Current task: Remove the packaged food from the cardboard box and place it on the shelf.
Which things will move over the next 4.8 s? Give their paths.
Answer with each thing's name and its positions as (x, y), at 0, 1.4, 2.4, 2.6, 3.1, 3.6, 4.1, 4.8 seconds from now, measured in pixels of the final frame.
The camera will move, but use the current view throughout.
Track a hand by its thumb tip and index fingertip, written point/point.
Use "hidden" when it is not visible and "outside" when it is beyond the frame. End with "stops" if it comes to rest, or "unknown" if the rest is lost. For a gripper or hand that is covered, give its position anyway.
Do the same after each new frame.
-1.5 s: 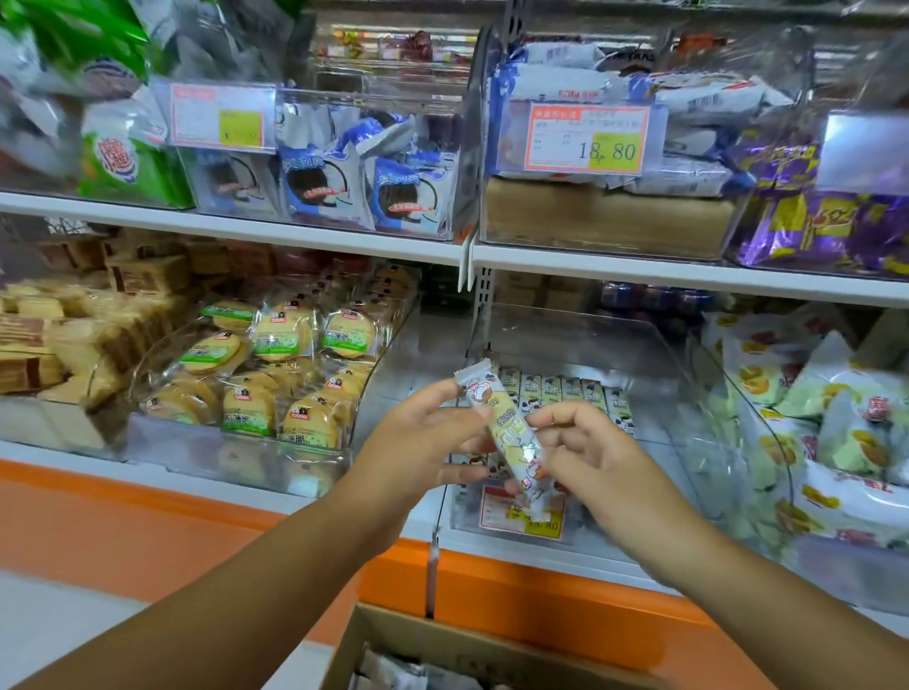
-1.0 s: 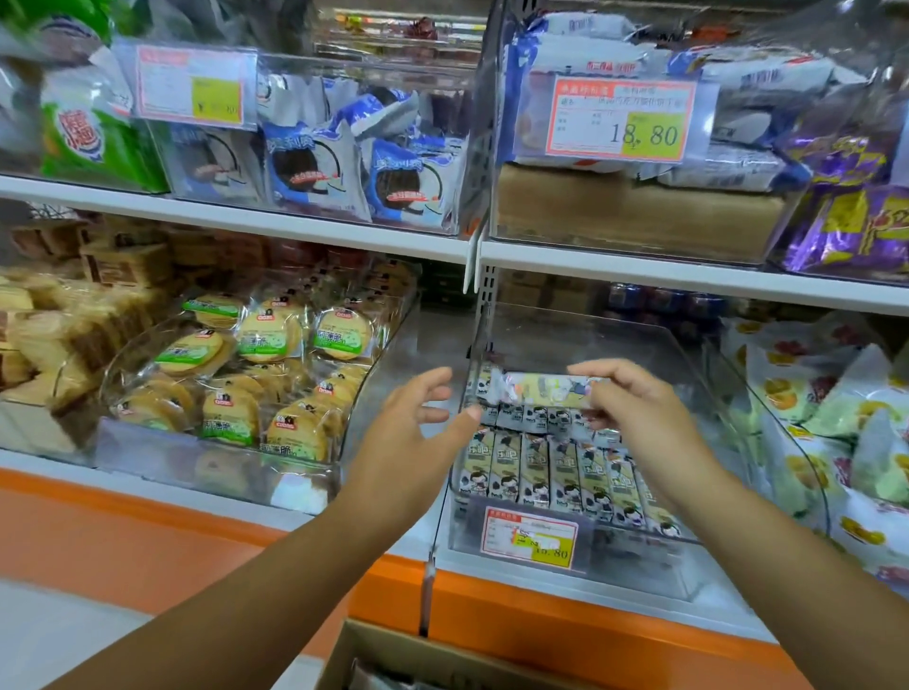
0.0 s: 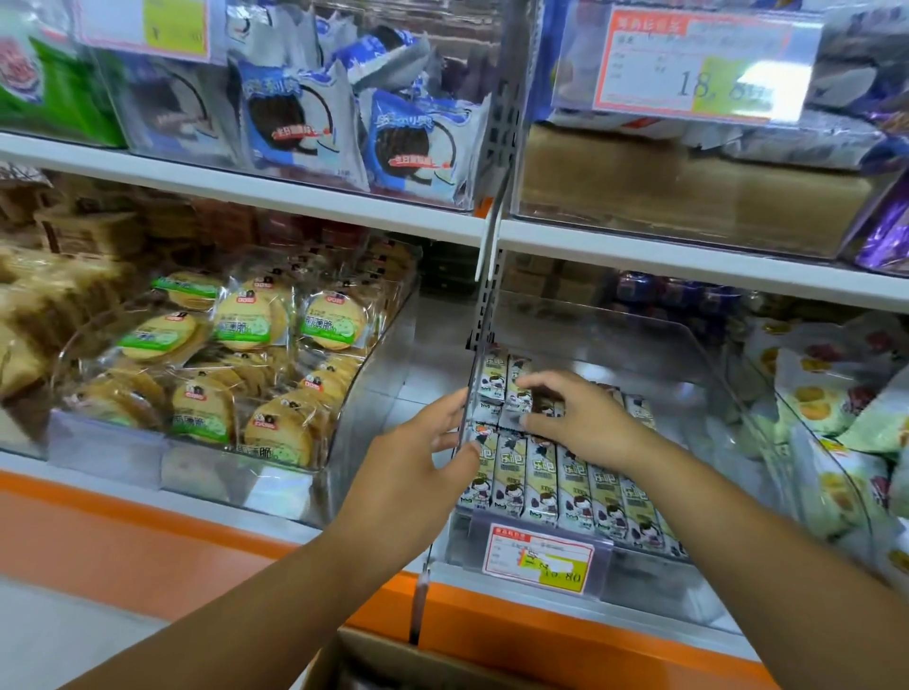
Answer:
small white and yellow snack packet: hidden outside outside outside outside (623, 638) (593, 395) (546, 387)
small white and yellow snack packet: hidden outside outside outside outside (509, 567) (435, 427) (440, 413)
small white and yellow snack packet: hidden hidden outside outside outside (449, 588) (396, 448) (400, 437)
left hand: (476, 436)/(470, 371) outside outside outside outside/(492, 646) (520, 563)/(504, 503) (445, 423)/(419, 388) (447, 412)/(428, 380)
right hand: (518, 414)/(513, 381) outside outside outside outside (637, 622)/(611, 557) (582, 410)/(587, 369) (545, 410)/(546, 363)

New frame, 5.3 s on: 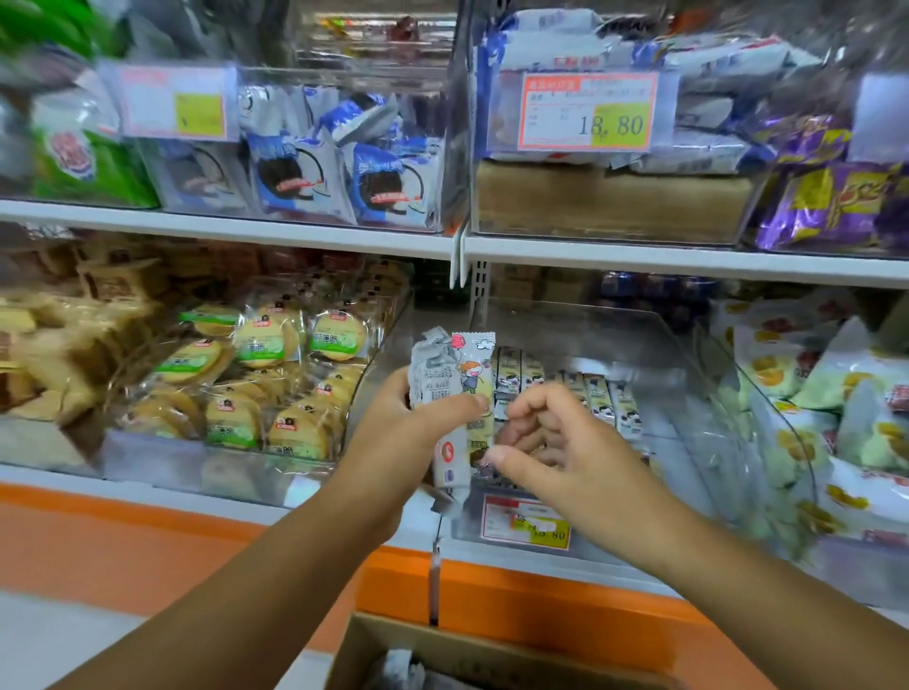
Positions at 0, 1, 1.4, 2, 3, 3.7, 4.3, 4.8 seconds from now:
small white and yellow snack packet: (477, 396) (555, 385) stops
small white and yellow snack packet: (442, 423) (418, 427) (444, 430) (516, 421) (526, 431) (581, 375) (582, 389) (581, 381)
small white and yellow snack packet: hidden hidden hidden (438, 378) (462, 416) (466, 382) (447, 385) (494, 407)
left hand: (488, 401)/(467, 374) (466, 410)/(435, 392) (488, 406)/(463, 382) (506, 387)/(474, 379) (504, 437)/(495, 402) (496, 399)/(485, 380) (478, 402)/(469, 383) (511, 436)/(495, 382)
right hand: (485, 451)/(504, 423) (560, 387)/(560, 378) (545, 387)/(527, 379) (509, 465)/(533, 428) (554, 434)/(531, 380) (575, 394)/(585, 351) (586, 389)/(581, 382) (593, 379)/(579, 353)

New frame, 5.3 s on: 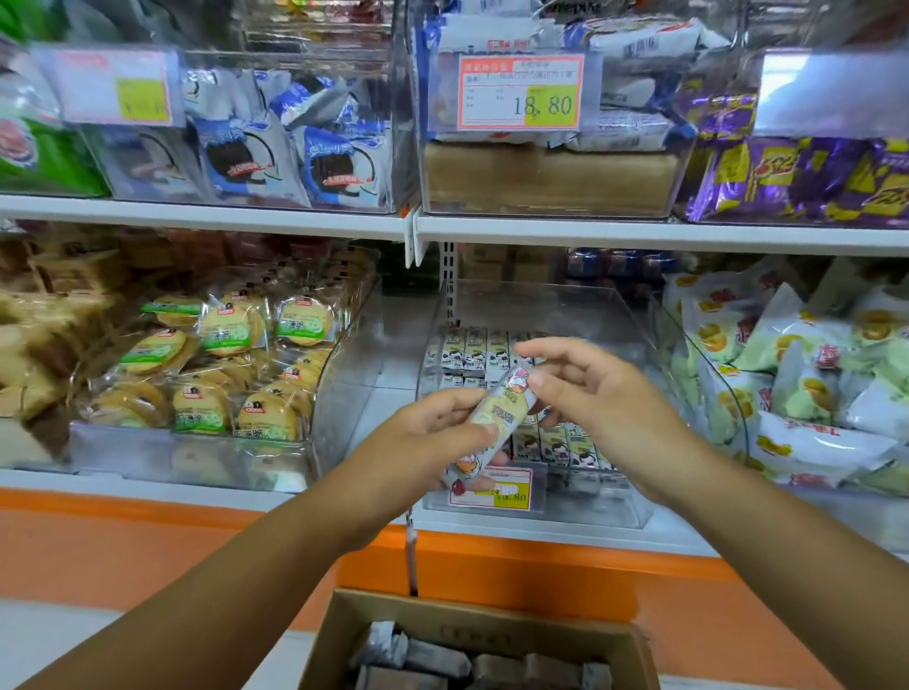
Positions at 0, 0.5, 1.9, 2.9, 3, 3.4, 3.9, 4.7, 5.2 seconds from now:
small white and yellow snack packet: (491, 423) (513, 369) (570, 361) stops
left hand: (492, 431)/(508, 403) (435, 360)/(402, 318) (389, 577)/(390, 546) outside outside outside outside outside (501, 684)/(496, 678)
right hand: (528, 377)/(510, 350) (535, 397)/(538, 368) (557, 523)/(531, 501) outside/(502, 680) outside (450, 686)/outside outside outside outside/(498, 666)

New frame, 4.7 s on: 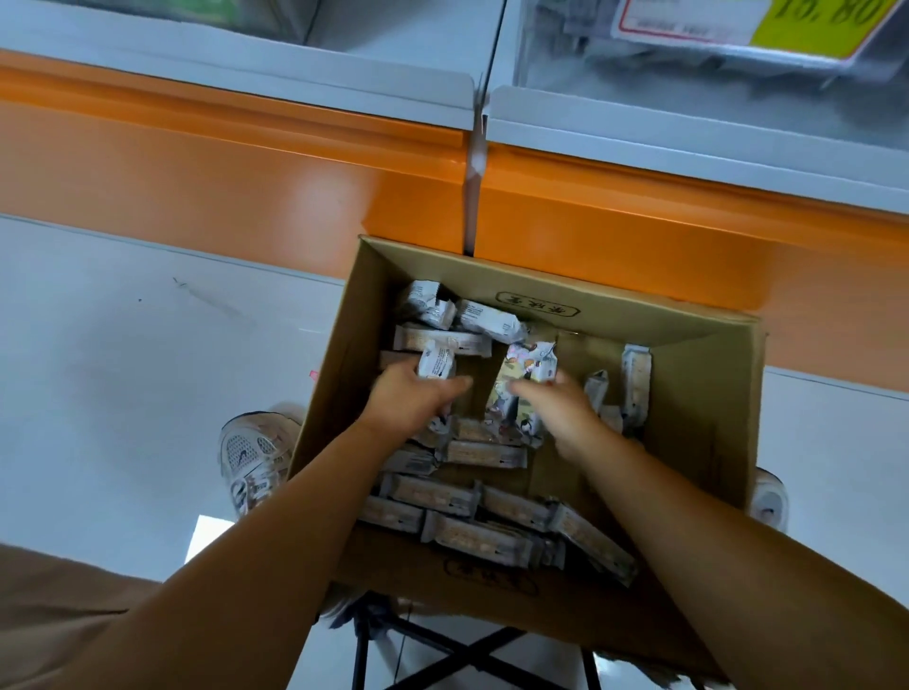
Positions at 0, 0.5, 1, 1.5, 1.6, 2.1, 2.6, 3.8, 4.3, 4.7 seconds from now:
small white and yellow snack packet: (535, 388) (602, 412) (900, 276) hidden hidden outside outside outside stops
small white and yellow snack packet: (506, 384) (554, 414) (706, 253) hidden hidden hidden hidden hidden hidden outside
small white and yellow snack packet: (436, 378) (509, 370) (580, 108) hidden hidden hidden hidden hidden hidden hidden
left hand: (472, 379)/(453, 391) (598, 373)/(582, 360) (832, 141)/(798, 92) unknown
right hand: (504, 378)/(532, 371) (552, 407)/(581, 346) (827, 377)/outside unknown

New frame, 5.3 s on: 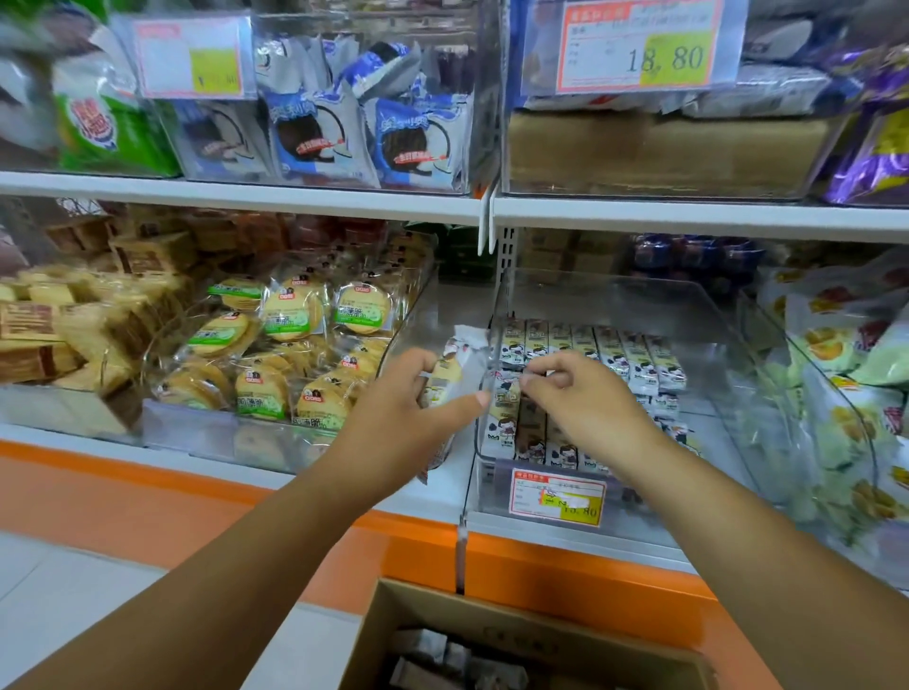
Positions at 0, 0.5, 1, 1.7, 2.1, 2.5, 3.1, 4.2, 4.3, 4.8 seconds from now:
small white and yellow snack packet: (453, 378) (539, 410) (551, 384) (533, 416) (537, 410) stops
small white and yellow snack packet: hidden hidden hidden hidden hidden hidden hidden outside outside (676, 461)
small white and yellow snack packet: hidden hidden hidden hidden hidden hidden hidden (515, 678) (523, 655) (504, 450)
small white and yellow snack packet: hidden hidden hidden hidden hidden hidden outside (479, 670) (485, 647) (463, 448)
left hand: (487, 390)/(454, 384) (554, 453)/(537, 400) (483, 395)/(453, 328) (485, 431)/(489, 378) (434, 525)/(453, 496) outside outside outside/(532, 640) (549, 682)/(539, 621) (535, 470)/(509, 419)
right hand: (519, 367)/(519, 365) (566, 393)/(563, 373) (573, 412)/(561, 369) (525, 416)/(533, 387) (574, 455)/(555, 431) outside outside outside/(556, 680) outside/(562, 666) (662, 468)/(666, 417)

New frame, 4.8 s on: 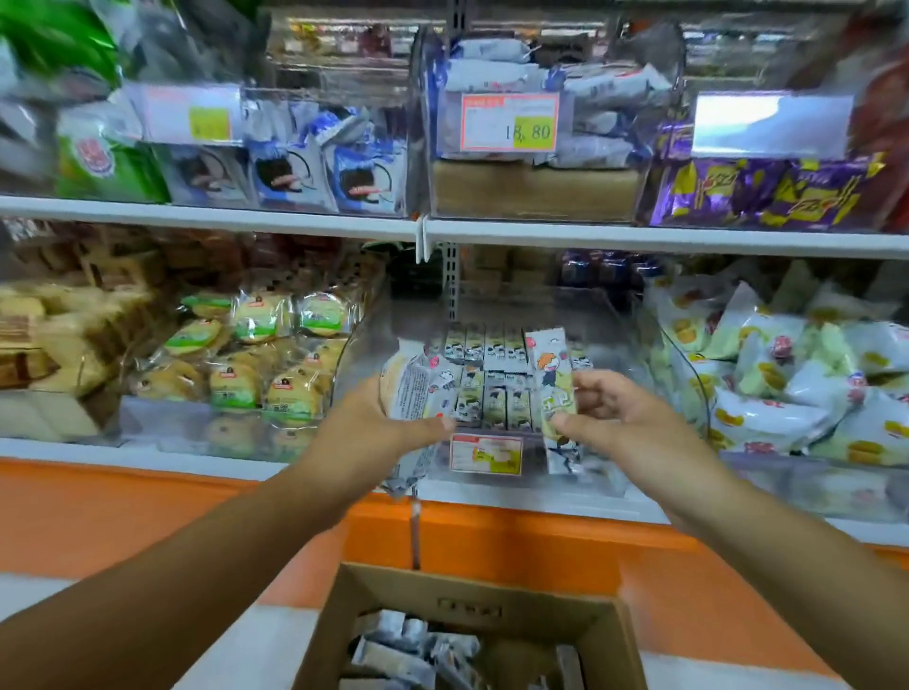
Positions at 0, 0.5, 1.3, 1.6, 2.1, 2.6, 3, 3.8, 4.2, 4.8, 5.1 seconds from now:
small white and yellow snack packet: (554, 400) (502, 400) (483, 371) stops
small white and yellow snack packet: (438, 405) (397, 386) (459, 413) (487, 395) (478, 410) (541, 398) (518, 401) hidden hidden (521, 404) (521, 404)
small white and yellow snack packet: (406, 405) (371, 384) (418, 406) (424, 399) (415, 400) (420, 386) (453, 404) (488, 399) (480, 395) (562, 377) (546, 404)
left hand: (460, 417)/(441, 384) (410, 399)/(392, 392) (463, 397)/(461, 378) (467, 385)/(462, 361) (459, 389)/(453, 373) (453, 388)/(447, 387) (469, 418)/(467, 372) (480, 431)/(488, 401) (486, 429)/(477, 388) (434, 403)/(436, 366) (430, 404)/(437, 371)
right hand: (550, 411)/(555, 378) (506, 399)/(513, 388) (453, 448)/(458, 376) (493, 425)/(486, 374) (469, 435)/(474, 380) (537, 393)/(540, 378) (519, 398)/(525, 406) (512, 383)/(498, 353) (488, 399)/(487, 368) (565, 370)/(574, 350) (545, 391)/(553, 376)

